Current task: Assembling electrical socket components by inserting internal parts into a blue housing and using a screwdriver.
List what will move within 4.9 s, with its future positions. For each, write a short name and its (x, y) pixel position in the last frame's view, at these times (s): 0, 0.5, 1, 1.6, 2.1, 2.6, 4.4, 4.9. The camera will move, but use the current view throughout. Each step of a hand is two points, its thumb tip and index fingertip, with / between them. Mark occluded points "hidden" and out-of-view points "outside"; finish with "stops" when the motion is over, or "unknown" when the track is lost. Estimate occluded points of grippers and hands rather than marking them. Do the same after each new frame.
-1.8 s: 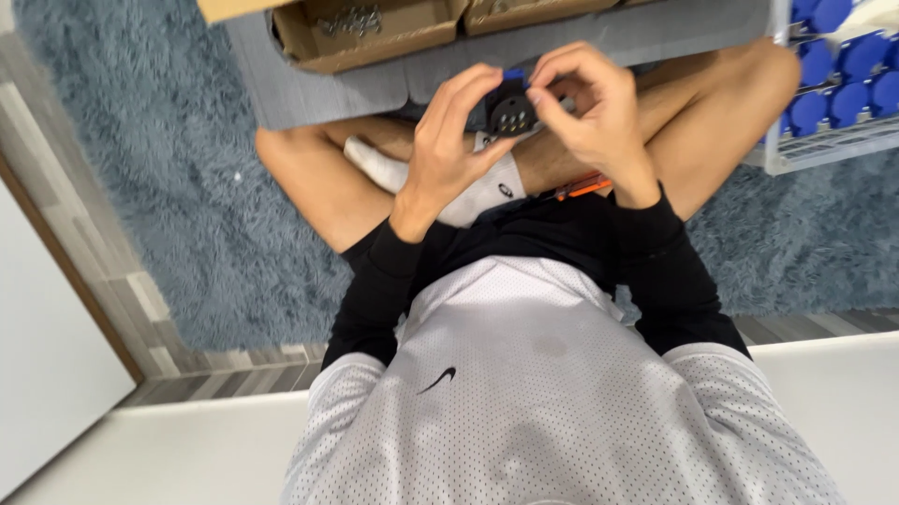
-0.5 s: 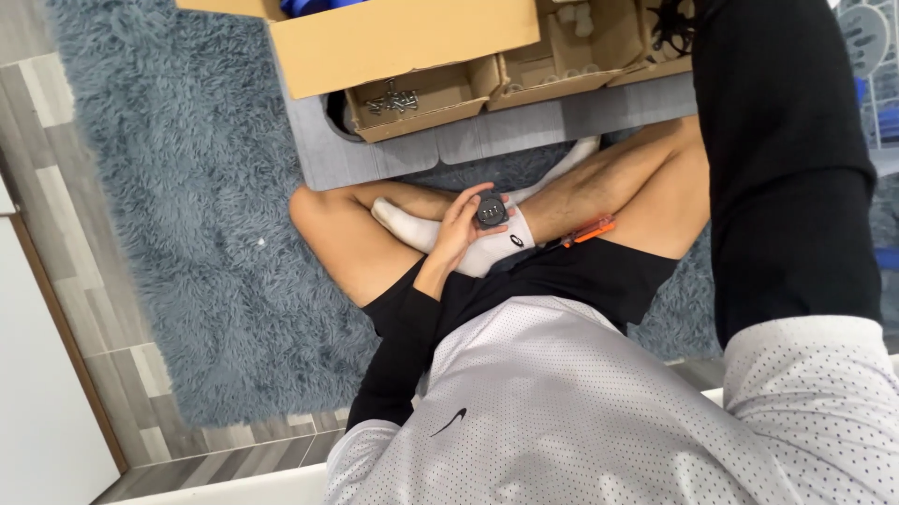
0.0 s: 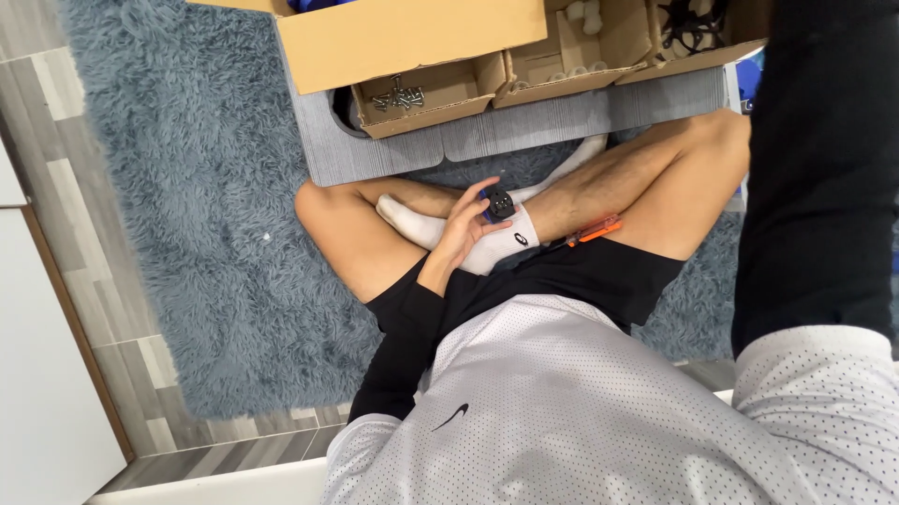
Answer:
blue socket cover with black insert: (497, 203) (493, 205) (484, 219) (458, 201) (510, 168) (509, 164) (510, 142) (510, 141)
white square socket housing: hidden hidden (616, 147) (528, 158) (526, 159) (518, 163) (507, 149) (507, 148)
left hand: (487, 199)/(496, 175) (491, 208)/(495, 177) (485, 242)/(480, 201) (472, 234)/(451, 174) (520, 199)/(513, 146) (520, 194)/(513, 143) (519, 162)/(510, 122) (525, 169)/(511, 119)

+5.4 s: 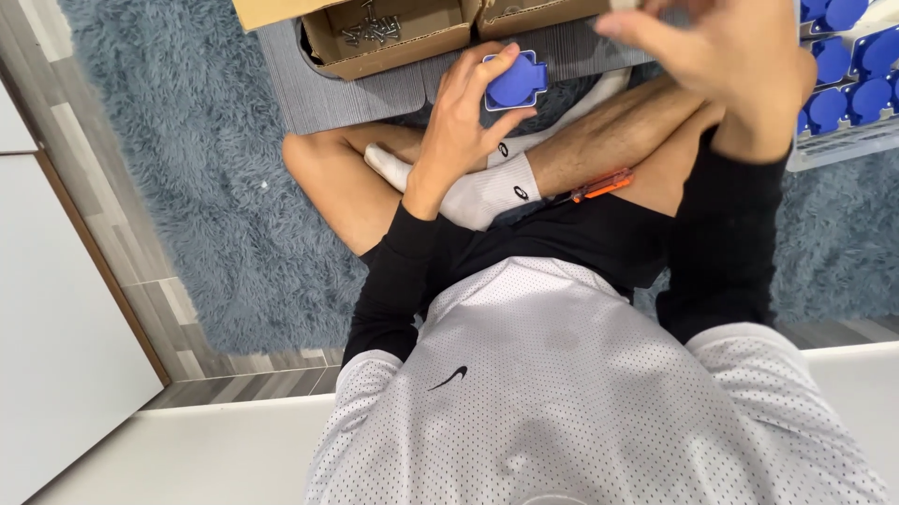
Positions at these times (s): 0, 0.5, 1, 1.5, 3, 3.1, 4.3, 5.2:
blue socket cover with black insert: (514, 80) (512, 100) (516, 119) (526, 133) (508, 80) (508, 80) (500, 66) (500, 66)
white square socket housing: (511, 87) (510, 103) (521, 114) (525, 103) (507, 86) (507, 86) (495, 76) (495, 76)
small white threaded plug: (622, 6) (566, 101) (553, 114) (553, 107) hidden hidden hidden hidden
orange-handled screwdriver: (593, 189) (593, 189) (593, 189) (593, 189) (586, 196) (586, 197) (607, 68) (450, 27)
left hand: (534, 114)/(515, 51) (531, 132)/(508, 75) (531, 149)/(515, 96) (538, 151)/(530, 115) (529, 109)/(503, 52) (529, 109)/(502, 52) (519, 156)/(514, 146) (508, 164)/(504, 150)
right hand: (607, 39)/outside (569, 118)/(572, 90) (554, 129)/(556, 105) (555, 123)/(556, 106) (604, 193)/(599, 180) (604, 195)/(599, 182) (696, 80)/(721, 42) (505, 35)/(540, 16)

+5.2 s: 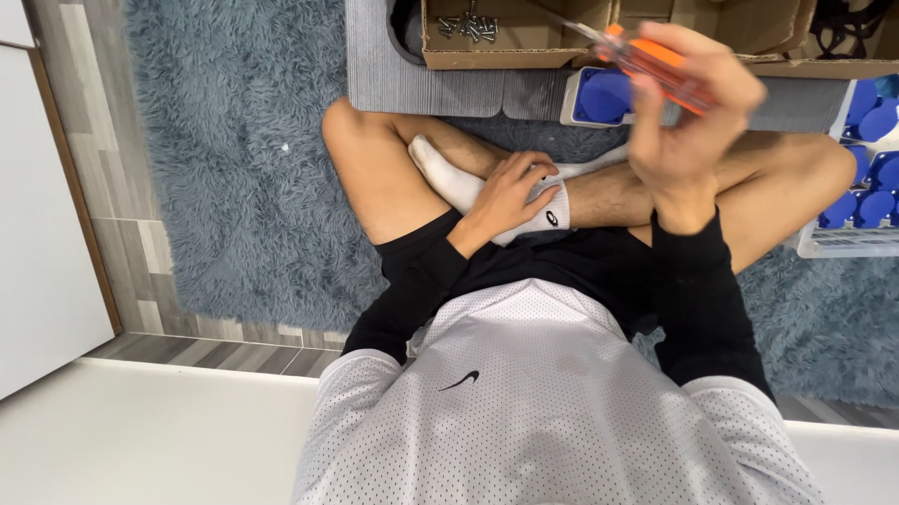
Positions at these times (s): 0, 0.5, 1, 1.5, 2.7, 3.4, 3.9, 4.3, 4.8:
orange-handled screwdriver: (624, 52) (752, 118) (744, 139) (748, 142) (796, 110) (754, 89) (759, 94) stops
small silver screw: hidden (537, 46) (527, 92) (529, 100) (615, 134) (626, 120) (630, 122) (633, 125) (622, 126)
left hand: (555, 188)/(555, 173) (514, 135)/(514, 98) (536, 108)/(535, 76) (533, 114)/(536, 91) (617, 148)/(622, 98) (615, 129)/(626, 100) stops
right hand: (639, 71)/(690, 64) (841, 153)/(898, 120) (844, 169)/outside (858, 166)/(896, 124) (891, 99)/(855, 76) (777, 94)/(860, 44) unknown

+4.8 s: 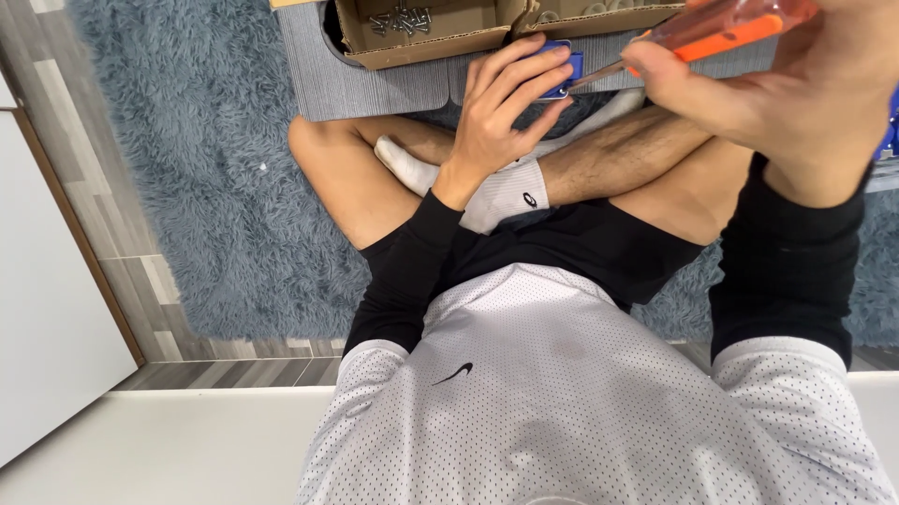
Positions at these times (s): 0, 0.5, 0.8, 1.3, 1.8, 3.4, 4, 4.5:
orange-handled screwdriver: (674, 42) (670, 52) (674, 43) (694, 43) (678, 37) (673, 51) (666, 49) (669, 44)
right hand: (635, 53)/outside (645, 66)/outside (686, 74)/outside (625, 47)/outside (713, 64)/(728, 2) (620, 53)/(701, 6) (683, 79)/outside (624, 7)/outside

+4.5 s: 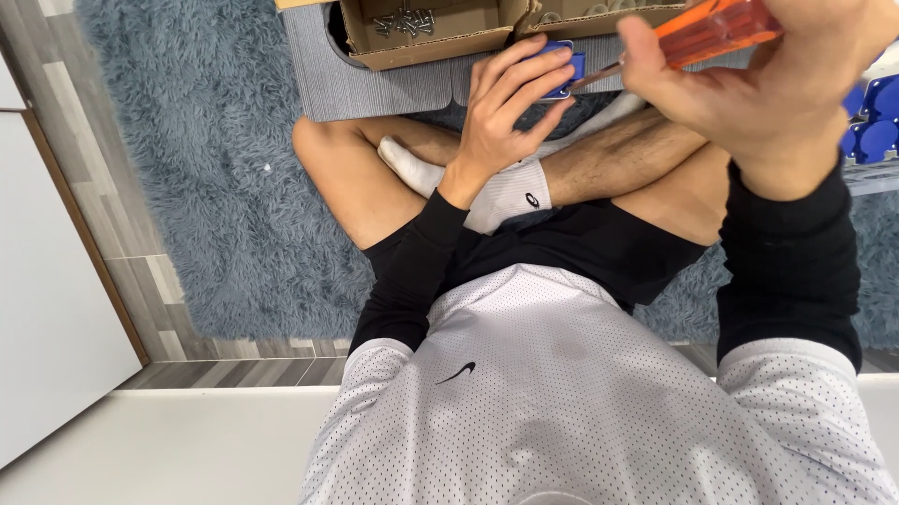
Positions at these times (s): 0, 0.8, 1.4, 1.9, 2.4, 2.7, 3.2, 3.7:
orange-handled screwdriver: (670, 45) (658, 47) (641, 32) (740, 71) (577, 3) outside (592, 3) (681, 73)
left hand: (572, 97)/(573, 72) (571, 98)/(572, 72) (572, 92)/(569, 66) (574, 94)/(573, 70) (577, 97)/(576, 69) (580, 97)/(576, 69) (576, 94)/(581, 67) (535, 135)/(518, 93)
right hand: (626, 8)/outside (636, 81)/(677, 22) outside (813, 57)/(824, 11) (622, 7)/outside (569, 6)/outside (629, 15)/outside (770, 79)/(834, 56)

